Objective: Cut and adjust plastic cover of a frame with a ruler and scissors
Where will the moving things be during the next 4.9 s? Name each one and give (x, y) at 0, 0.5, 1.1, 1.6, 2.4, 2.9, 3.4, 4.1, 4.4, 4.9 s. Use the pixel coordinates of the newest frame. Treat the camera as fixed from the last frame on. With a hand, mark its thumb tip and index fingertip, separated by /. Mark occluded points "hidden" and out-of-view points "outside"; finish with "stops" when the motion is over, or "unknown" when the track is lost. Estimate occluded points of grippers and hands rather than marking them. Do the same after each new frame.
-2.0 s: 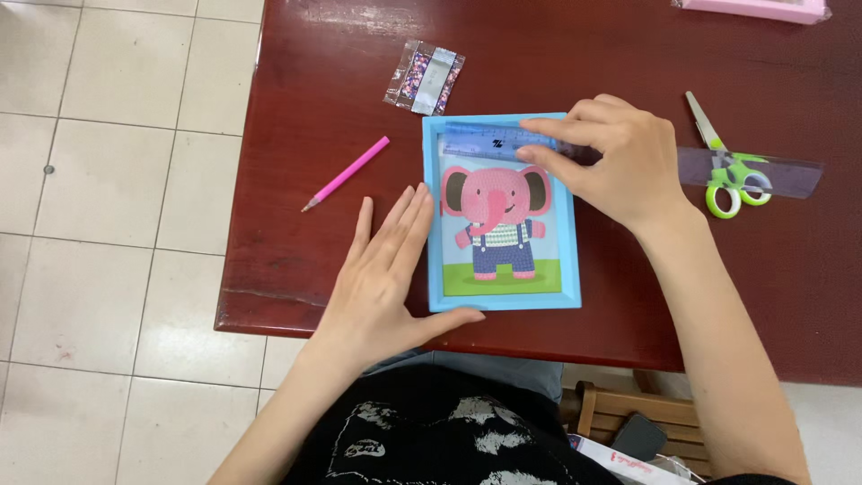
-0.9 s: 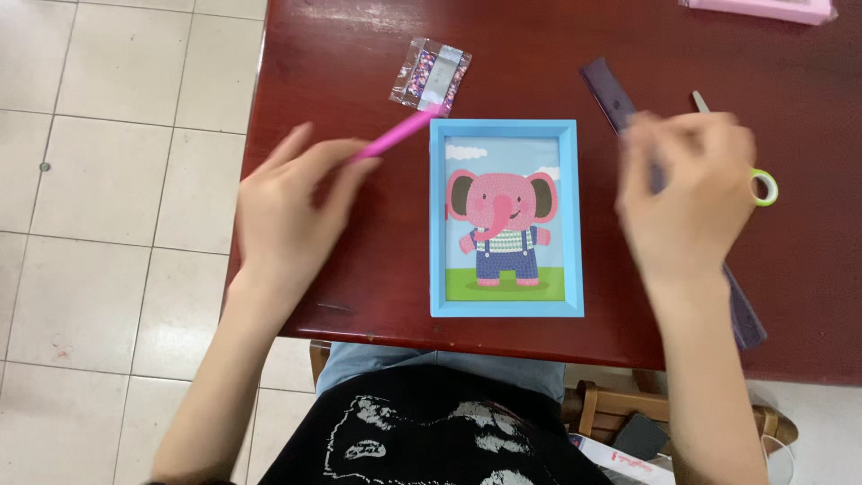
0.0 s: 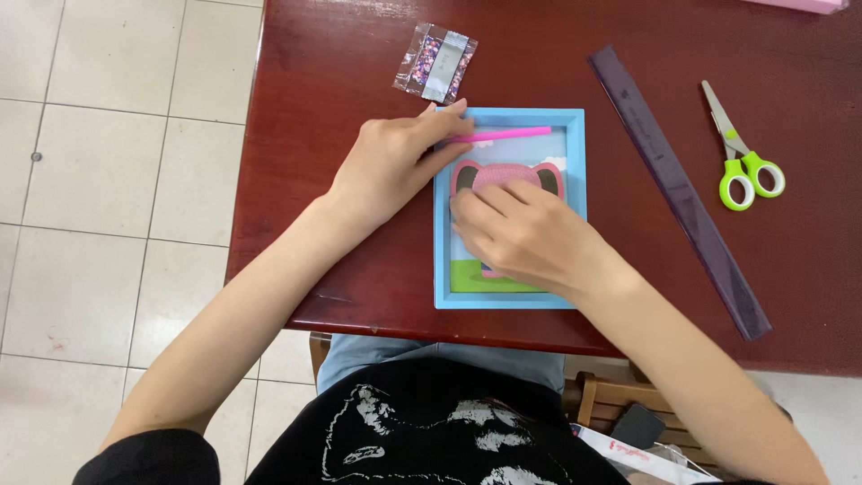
pink applicator pen: (494, 135) (490, 130) (496, 131) (505, 168) (513, 165) (513, 165) (513, 165) (504, 162) (510, 165) (510, 150)
small red wax square: (464, 207) (466, 210) (476, 209) (548, 156) (528, 190) (511, 185) (583, 70) (544, 89) stops
left hand: (463, 144)/(468, 135) (461, 143)/(466, 133) (466, 144)/(468, 135) (476, 163)/(481, 163) (492, 198)/(494, 162) (508, 204)/(522, 176) (490, 192)/(481, 167) (477, 167)/(472, 157) (487, 192)/(484, 167) (468, 154)/(476, 136)
right hand: (462, 219)/(462, 208) (474, 214)/(477, 201) (481, 215)/(481, 200) (564, 158)/(541, 160) (538, 182)/(540, 186) (511, 196)/(518, 186) (576, 79)/(590, 71) (559, 80)/(565, 97) (638, 67)/(642, 66) (475, 280)/(477, 245)

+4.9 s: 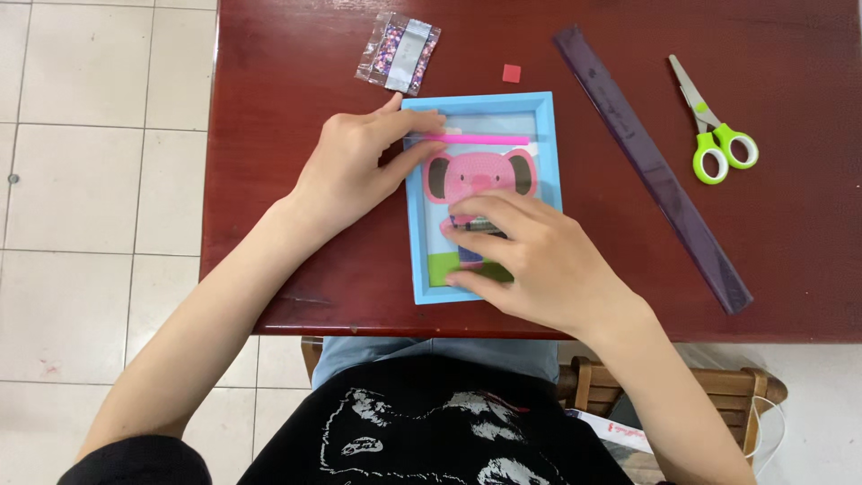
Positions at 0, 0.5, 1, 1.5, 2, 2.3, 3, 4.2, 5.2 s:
pink applicator pen: (474, 139) (468, 132) (467, 135) (467, 141) (465, 144) (464, 145) (501, 182) (490, 179) (490, 179)
green-handled scissors: (704, 116) (704, 116) (704, 116) (704, 116) (704, 116) (704, 116) (704, 116) (648, 107) (466, 168)
small white sticker label: hidden hidden hidden hidden hidden hidden hidden (645, 75) (493, 151)
left hand: (434, 145)/(439, 127) (436, 138)/(438, 126) (437, 141)/(436, 129) (439, 144)/(438, 132) (437, 143)/(439, 131) (438, 144)/(438, 133) (459, 188)/(469, 180) (460, 172)/(469, 142) (461, 167)/(477, 150)
right hand: (449, 273)/(448, 237) (448, 260)/(448, 232) (434, 280)/(435, 259) (423, 330)/(444, 284) (439, 313)/(434, 284) (439, 311)/(438, 291) (712, 161)/(706, 168) (654, 118)/(666, 107) (460, 182)/(469, 181)

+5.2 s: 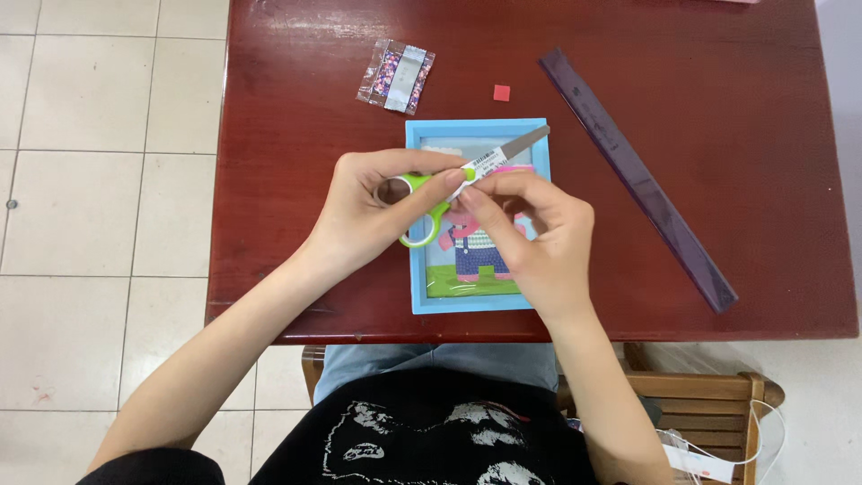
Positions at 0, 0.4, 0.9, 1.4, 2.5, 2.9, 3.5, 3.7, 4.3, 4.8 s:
left hand: (458, 178)/(472, 162) (449, 180)/(466, 178) (459, 190)/(473, 185) (452, 187)/(464, 178) (464, 189)/(468, 191) (463, 184)/(467, 186) (454, 185)/(467, 175) stops
right hand: (457, 192)/(466, 192) (508, 161)/(485, 172) (498, 178)/(492, 182) (486, 172)/(493, 171) (488, 173)/(499, 180) (498, 160)/(497, 176) (497, 163)/(494, 174) (500, 162)/(494, 175) (501, 163)/(499, 174) (513, 161)/(506, 172)

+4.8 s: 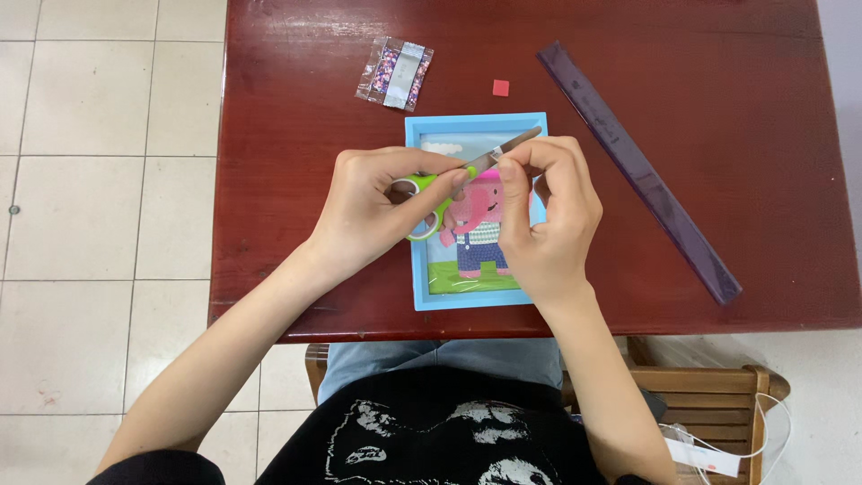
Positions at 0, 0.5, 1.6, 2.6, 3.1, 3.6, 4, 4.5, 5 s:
green-handled scissors: (466, 174) (466, 173) (453, 166) (458, 178) (407, 123) (330, 65) (335, 67) (395, 119) (452, 173)
small white sticker label: (496, 154) (498, 151) (624, 179) (623, 198) hidden hidden hidden hidden hidden
left hand: (453, 177)/(469, 168) (452, 175)/(468, 166) (451, 163)/(460, 177) (457, 176)/(463, 183) (408, 124)/(413, 115) (337, 60)/(341, 69) (345, 62)/(348, 73) (404, 118)/(404, 125) (453, 172)/(463, 176)
right hand: (513, 153)/(506, 164) (515, 151)/(508, 165) (637, 182)/(628, 168) (502, 192)/(486, 170) (618, 187)/(625, 194) (643, 197)/(647, 203) outside/(840, 404) unknown

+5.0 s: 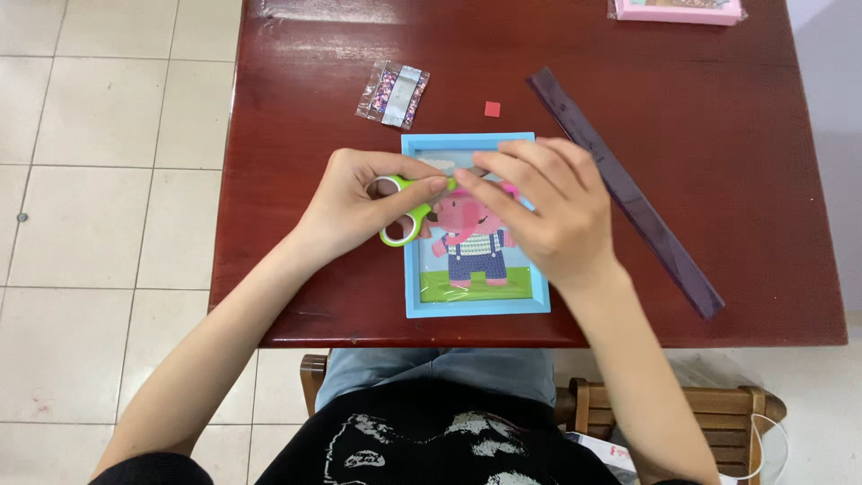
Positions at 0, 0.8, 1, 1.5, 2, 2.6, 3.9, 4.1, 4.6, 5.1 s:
pink applicator pen: (474, 190) (474, 190) (470, 187) (551, 109) (615, 108) (614, 109) (572, 113) (567, 112) (582, 110) (577, 161)
small red wax square: (492, 109) (492, 109) (492, 109) (492, 109) (496, 109) hidden (513, 139) (518, 141) (502, 130) (505, 143)
green-handled scissors: (444, 187) (352, 125) stops
left hand: (443, 185)/(452, 189) (350, 113)/(350, 123) (353, 118)/(350, 123) (382, 107)/(386, 98) (486, 106)/(485, 112) (454, 98)/(477, 109) (511, 159)/(512, 116) (516, 178)/(519, 128) (507, 155)/(511, 113) (508, 170)/(510, 133)
right hand: (479, 166)/(460, 168) (520, 161)/(518, 152) (474, 187)/(469, 184) (554, 121)/(556, 118) (616, 105)/(617, 106) (617, 107)/(647, 69) (527, 134)/(526, 150) (531, 138)/(525, 161) (581, 111)/(570, 96) (559, 154)/(563, 144)

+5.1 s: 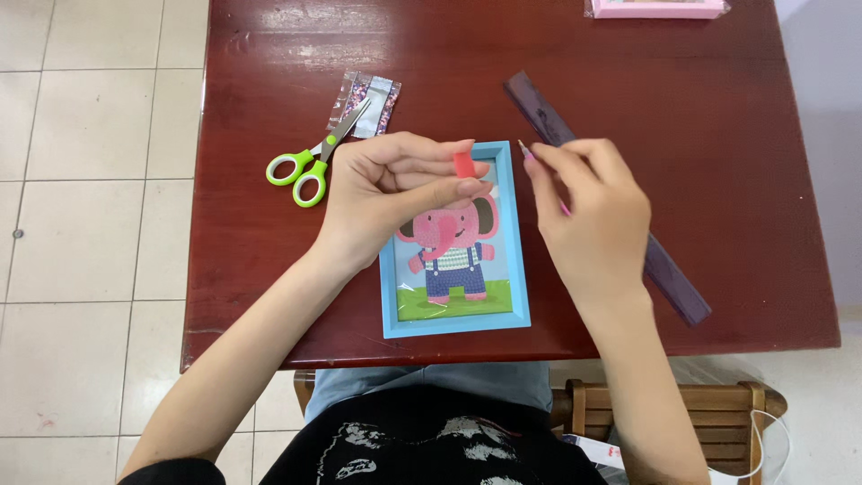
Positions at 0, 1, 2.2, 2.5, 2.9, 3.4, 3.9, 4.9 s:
small red wax square: (463, 166) (480, 177) (481, 189) (484, 185) (479, 193) (482, 205) (483, 209) (484, 195)
left hand: (468, 193)/(469, 155) (466, 191)/(481, 165) (472, 196)/(488, 173) (472, 200)/(496, 168) (468, 198)/(494, 173) (469, 209)/(496, 186) (472, 211)/(495, 189) (469, 202)/(493, 177)
right hand: (529, 168)/(533, 157) (487, 191)/(486, 186) (495, 192)/(496, 188) (495, 190)/(495, 186) (501, 205)/(489, 198) (483, 227)/(489, 216) (494, 209)/(495, 207) (492, 206)/(487, 206)

